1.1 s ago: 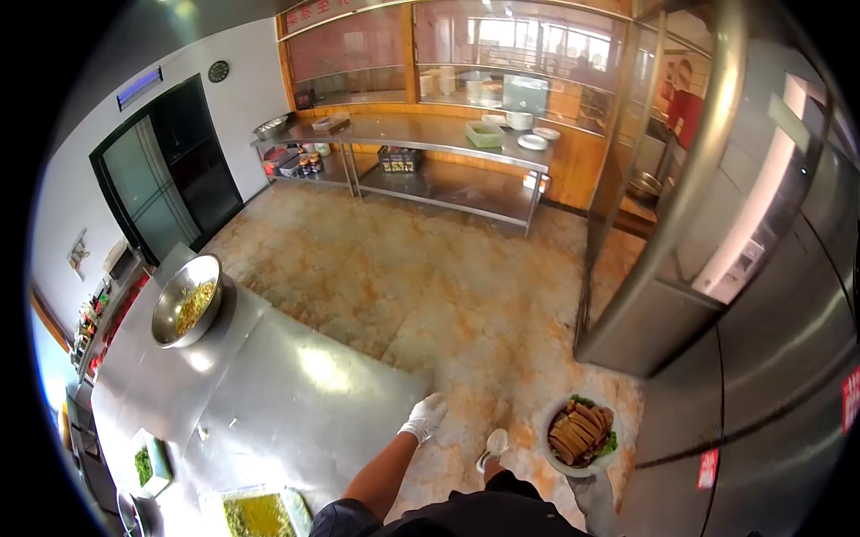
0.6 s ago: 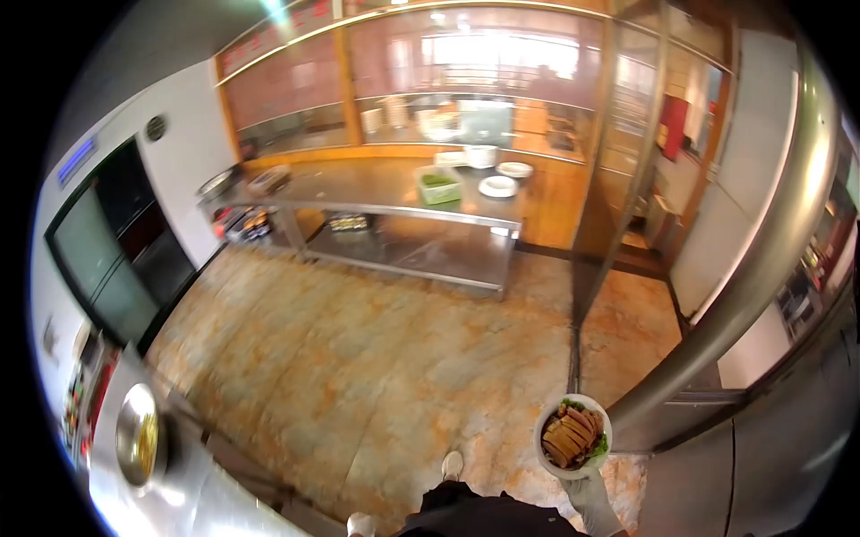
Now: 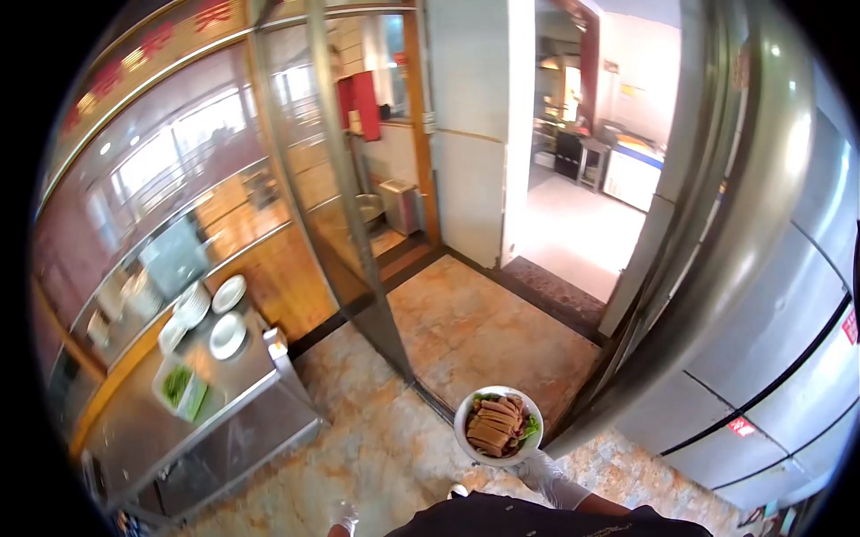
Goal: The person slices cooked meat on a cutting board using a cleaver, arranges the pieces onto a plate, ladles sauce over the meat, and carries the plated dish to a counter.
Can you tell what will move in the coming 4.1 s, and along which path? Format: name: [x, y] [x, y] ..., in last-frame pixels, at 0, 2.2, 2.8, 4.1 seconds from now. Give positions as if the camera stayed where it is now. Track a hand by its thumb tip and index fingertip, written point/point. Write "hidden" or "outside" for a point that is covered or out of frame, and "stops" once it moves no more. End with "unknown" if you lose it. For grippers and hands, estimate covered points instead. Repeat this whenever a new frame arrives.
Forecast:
white plate of sliced meat with lettuce: [499, 426] [369, 150] [311, 160] [237, 177]
left hand: [357, 513]/[355, 511] [352, 223]/[352, 228] [311, 216]/[312, 221] [230, 206]/[230, 210]
right hand: [520, 452]/[509, 445] [377, 148]/[374, 152] [318, 157]/[317, 161] [241, 173]/[241, 177]

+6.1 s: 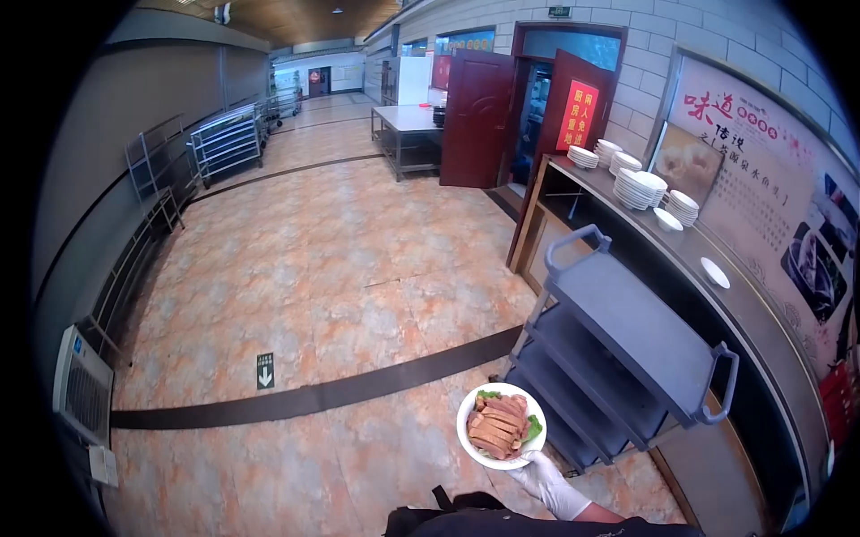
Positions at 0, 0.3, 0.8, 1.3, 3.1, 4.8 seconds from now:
white plate of sliced meat with lettuce: [501, 426] [460, 332] [450, 240] [444, 191] [559, 157] [645, 177]
left hand: [360, 527]/[360, 536] [323, 359]/[326, 360] unknown
right hand: [522, 458]/[512, 441] [470, 355]/[470, 347] unknown

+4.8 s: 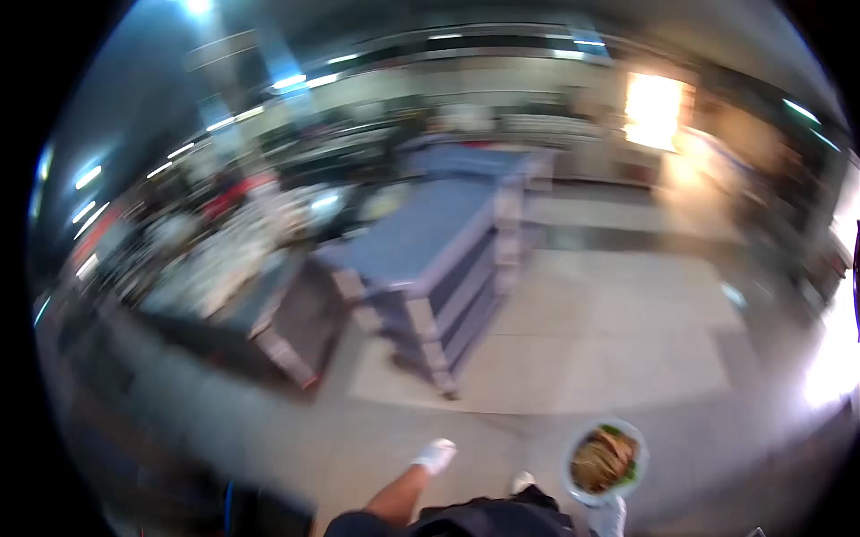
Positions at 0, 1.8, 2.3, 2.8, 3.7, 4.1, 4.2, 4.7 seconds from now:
white plate of sliced meat with lettuce: [606, 460] hidden [276, 500] [259, 526] outside hidden hidden hidden

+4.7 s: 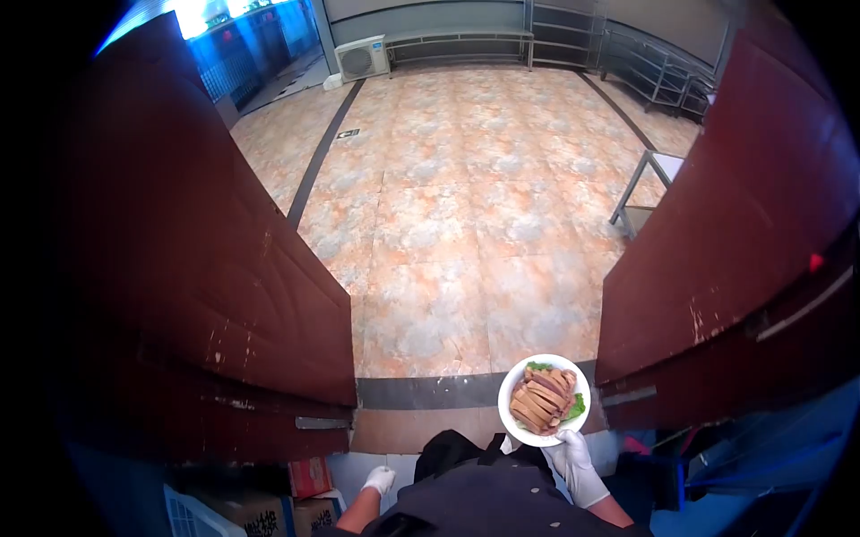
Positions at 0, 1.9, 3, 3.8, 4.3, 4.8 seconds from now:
white plate of sliced meat with lettuce: [544, 400] [412, 146] [278, 217] [262, 260] hidden hidden
left hand: [393, 472]/[392, 476] [345, 174]/[344, 178] [281, 225]/[278, 229] [246, 269]/[243, 280] [224, 241]/[225, 248] unknown
right hand: [557, 438]/[552, 414] [421, 155]/[418, 155] [290, 203]/[290, 215] [245, 234]/[250, 238] [242, 220]/[243, 220] unknown

